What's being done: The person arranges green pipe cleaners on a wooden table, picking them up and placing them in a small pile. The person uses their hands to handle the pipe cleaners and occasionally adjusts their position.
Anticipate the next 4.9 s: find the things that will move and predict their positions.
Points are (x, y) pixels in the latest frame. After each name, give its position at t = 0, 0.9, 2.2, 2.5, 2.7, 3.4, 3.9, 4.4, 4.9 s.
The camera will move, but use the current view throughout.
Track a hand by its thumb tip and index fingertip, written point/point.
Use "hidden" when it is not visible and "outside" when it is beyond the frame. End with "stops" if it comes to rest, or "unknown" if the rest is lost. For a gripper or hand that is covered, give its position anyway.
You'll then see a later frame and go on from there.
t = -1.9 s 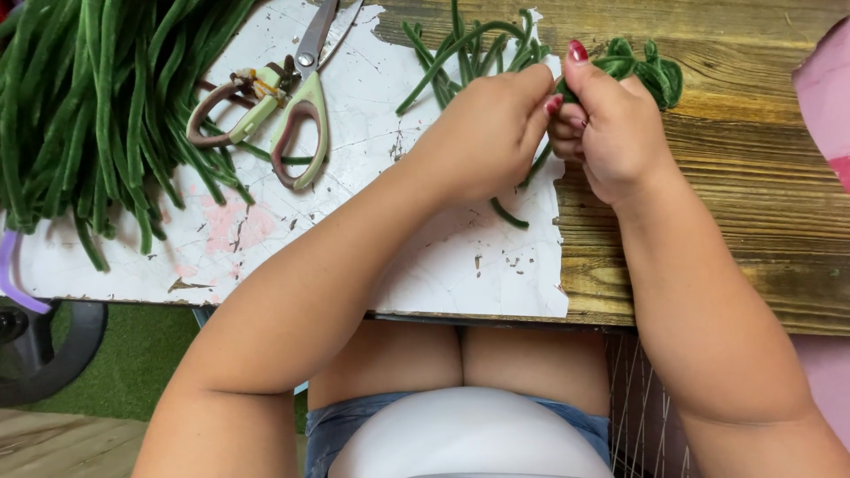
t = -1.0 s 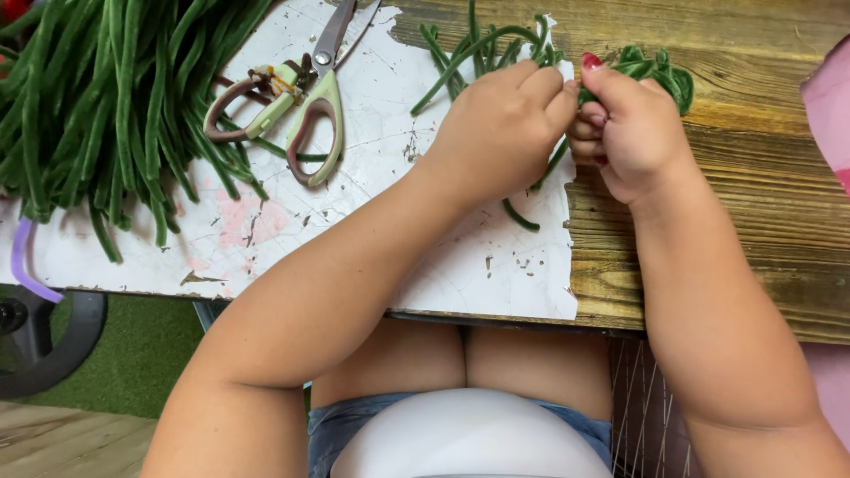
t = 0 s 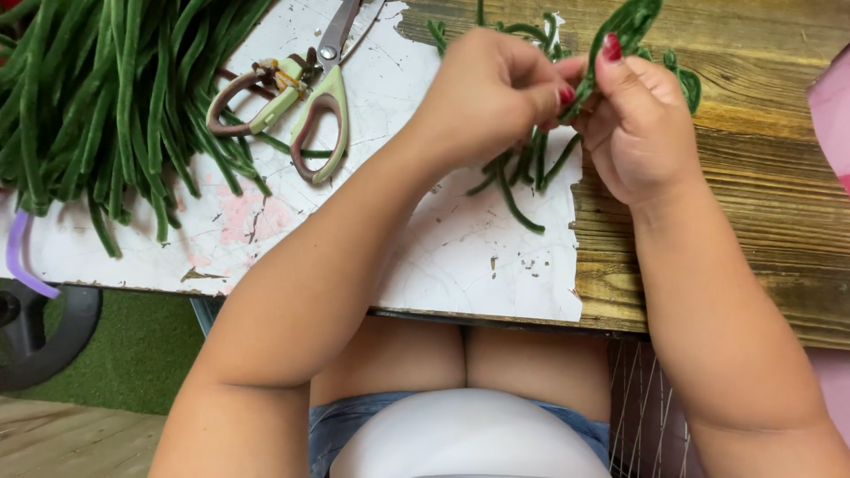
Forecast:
green pipe cleaner leaf: (614, 46) (540, 56) hidden hidden hidden hidden hidden hidden hidden
small bundle of green pipe cleaners: hidden hidden (612, 44) (629, 56) (599, 70) (583, 55) (586, 67) (607, 64) (597, 71)
loose bunch of short green pipe cleaners: (521, 157) (521, 157) (521, 157) (521, 157) (542, 103) (559, 122) (559, 122) (559, 122) (546, 88)
left hand: (561, 99)/(559, 115) (556, 5)/(541, 37) (568, 79)/(574, 87) (549, 87)/(506, 87) (519, 80)/(506, 97) (578, 91)/(551, 77) (582, 78)/(553, 83) (480, 82)/(480, 88) (510, 32)/(500, 41)
right hand: (602, 52)/(561, 75) (541, 96)/(517, 115) (586, 55)/(571, 59) (629, 29)/(619, 49) (593, 52)/(591, 54) (586, 59)/(594, 60) (584, 59)/(601, 51) (614, 40)/(628, 39) (596, 48)/(614, 43)

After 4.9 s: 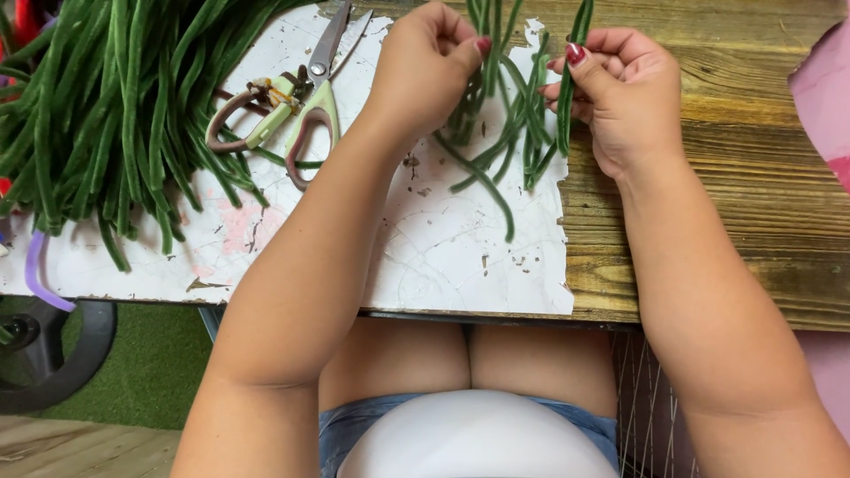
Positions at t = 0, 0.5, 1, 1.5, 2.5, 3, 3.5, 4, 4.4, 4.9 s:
small bundle of green pipe cleaners: (570, 73) (573, 75) (533, 93) (550, 81) (609, 106) (610, 117) (616, 127) (593, 76) (559, 83) (560, 72)
loose bunch of short green pipe cleaners: (498, 93) (503, 127) stops
left hand: (483, 41)/(473, 50) (428, 162)/(455, 180) (509, 67)/(505, 74) (527, 85)/(549, 64) (539, 103)/(529, 100) (558, 112)/(550, 105) (562, 128)/(558, 119) (531, 80)/(521, 91) (514, 93)/(508, 94) (506, 64)/(490, 68)
right hand: (567, 51)/(584, 45) (569, 47)/(586, 46) (530, 81)/(575, 85) (556, 83)/(558, 56) (614, 137)/(608, 104) (621, 152)/(609, 113) (624, 167)/(619, 133) (595, 98)/(588, 60) (557, 106)/(534, 58) (564, 103)/(541, 57)

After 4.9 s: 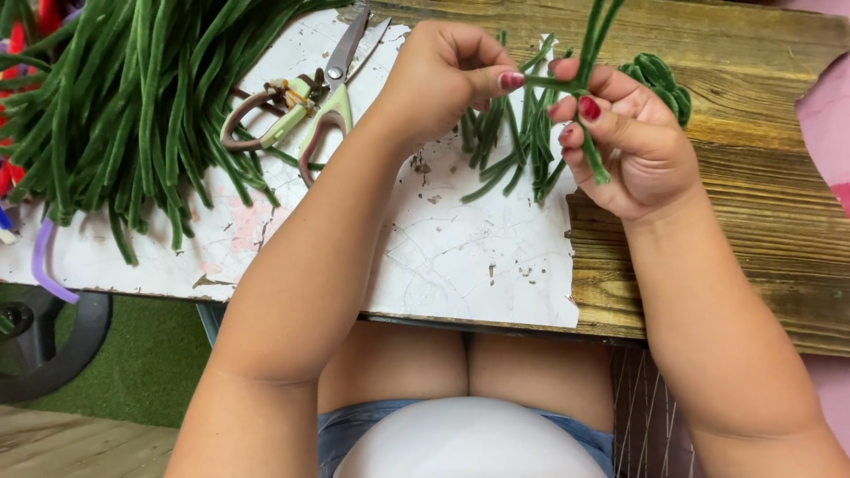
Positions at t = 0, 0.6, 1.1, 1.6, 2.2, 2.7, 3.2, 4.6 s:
small bundle of green pipe cleaners: (579, 88) (562, 125) (552, 113) (560, 165) (580, 160) (560, 148) (594, 102) (573, 146)
left hand: (526, 78)/(510, 81) (521, 69)/(510, 72) (515, 68)/(512, 67) (527, 157)/(542, 159) (580, 151)/(604, 137) (543, 130)/(523, 152) (593, 108)/(589, 95) (580, 125)/(598, 81)
right hand: (583, 118)/(561, 72) (575, 136)/(550, 100) (574, 145)/(553, 146) (572, 173)/(559, 182) (618, 169)/(578, 169) (576, 162)/(553, 161) (601, 120)/(592, 120) (583, 143)/(582, 138)

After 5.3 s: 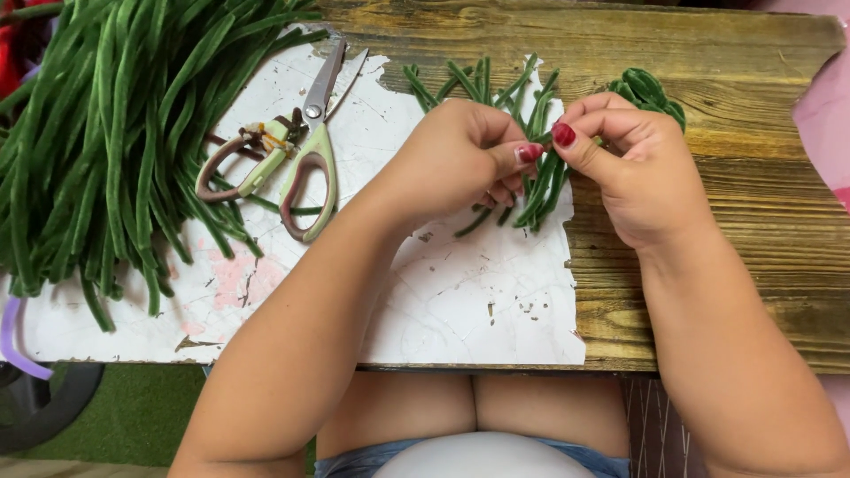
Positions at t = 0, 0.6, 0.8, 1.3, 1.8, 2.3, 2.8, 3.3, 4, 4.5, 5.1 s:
small bundle of green pipe cleaners: (543, 142) (546, 130) (552, 133) (538, 131) (534, 137) (548, 133) (540, 143) (548, 134) (573, 139) (571, 145) (568, 146)
left hand: (534, 150)/(525, 174) (530, 142)/(518, 172) (545, 158)/(504, 181) (522, 138)/(501, 167) (527, 149)/(505, 177) (550, 158)/(543, 181) (531, 164)/(529, 195) (567, 155)/(561, 179) (561, 172)/(548, 212) (562, 180)/(553, 228) (556, 178)/(532, 218)
right hand: (554, 139)/(558, 145) (560, 125)/(567, 136) (568, 116)/(575, 133) (553, 121)/(562, 136) (543, 127)/(551, 143) (563, 121)/(565, 129) (551, 120)/(560, 133) (558, 119)/(566, 126) (605, 107)/(592, 110) (597, 92)/(607, 160) (615, 90)/(587, 122)

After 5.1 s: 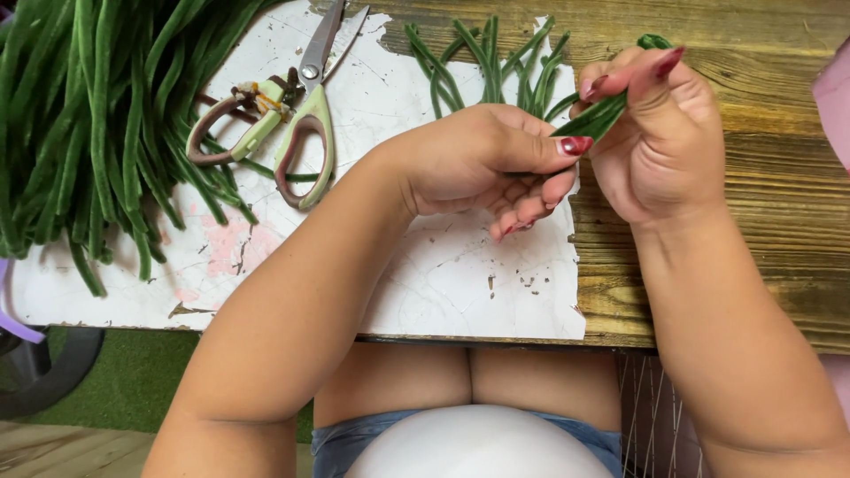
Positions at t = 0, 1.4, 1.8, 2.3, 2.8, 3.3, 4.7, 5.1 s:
small bundle of green pipe cleaners: (595, 119) (660, 88) (641, 88) (656, 89) (623, 93) (636, 84) (613, 107) (615, 48)
left hand: (580, 154)/(552, 197) (566, 96)/(574, 110) (573, 149)/(549, 151) (565, 109)/(572, 129) (556, 94)/(523, 110) (565, 79)/(541, 85) (546, 100)/(540, 129) (549, 61)/(547, 90)
right hand: (652, 57)/(615, 94) (628, 53)/(623, 141) (605, 53)/(603, 104) (641, 51)/(615, 141) (575, 66)/(597, 139) (596, 53)/(596, 99) (569, 76)/(562, 138) (567, 62)/(545, 53)

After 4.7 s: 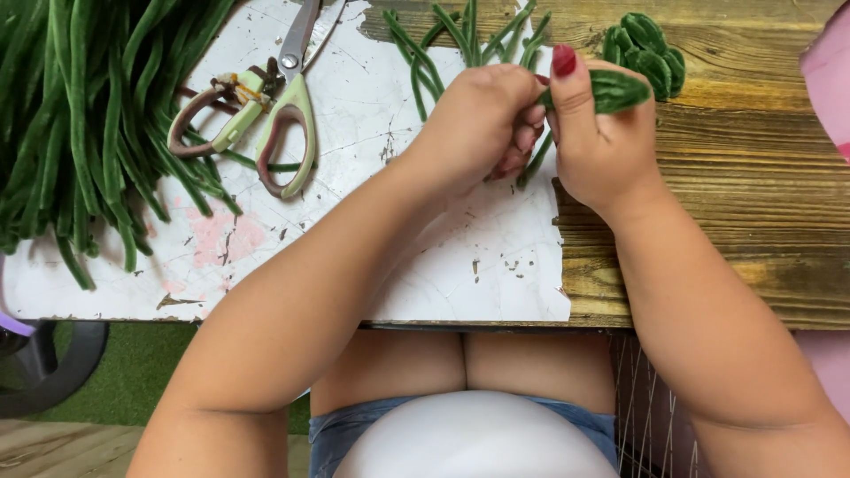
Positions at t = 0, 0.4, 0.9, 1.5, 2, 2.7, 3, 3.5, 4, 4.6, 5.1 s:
small bundle of green pipe cleaners: (602, 92) (601, 30) (514, 88) (520, 56) outside hidden hidden hidden hidden hidden hidden
loose bunch of short green pipe cleaners: (471, 50) (471, 50) (471, 50) (471, 50) (522, 91) (449, 39) (472, 106) (473, 97) (465, 98) (478, 98) (487, 79)
left hand: (534, 86)/(527, 117) (534, 46)/(534, 76) (551, 47)/(517, 87) (521, 47)/(478, 62) (561, 98)/(533, 87) (454, 108)/(491, 81) (470, 87)/(489, 44) (447, 87)/(454, 33) (442, 24)/(426, 36) (452, 48)/(439, 66) (475, 92)/(462, 104)
right hand: (555, 61)/(551, 126) (552, 46)/(531, 38) (505, 123)/(502, 159) (509, 105)/(505, 136) (706, 2)/(714, 67) (600, 33)/(614, 52) (536, 85)/(545, 100) (509, 86)/(527, 103) (500, 86)/(534, 102) (509, 93)/(529, 79) (519, 89)/(517, 72)

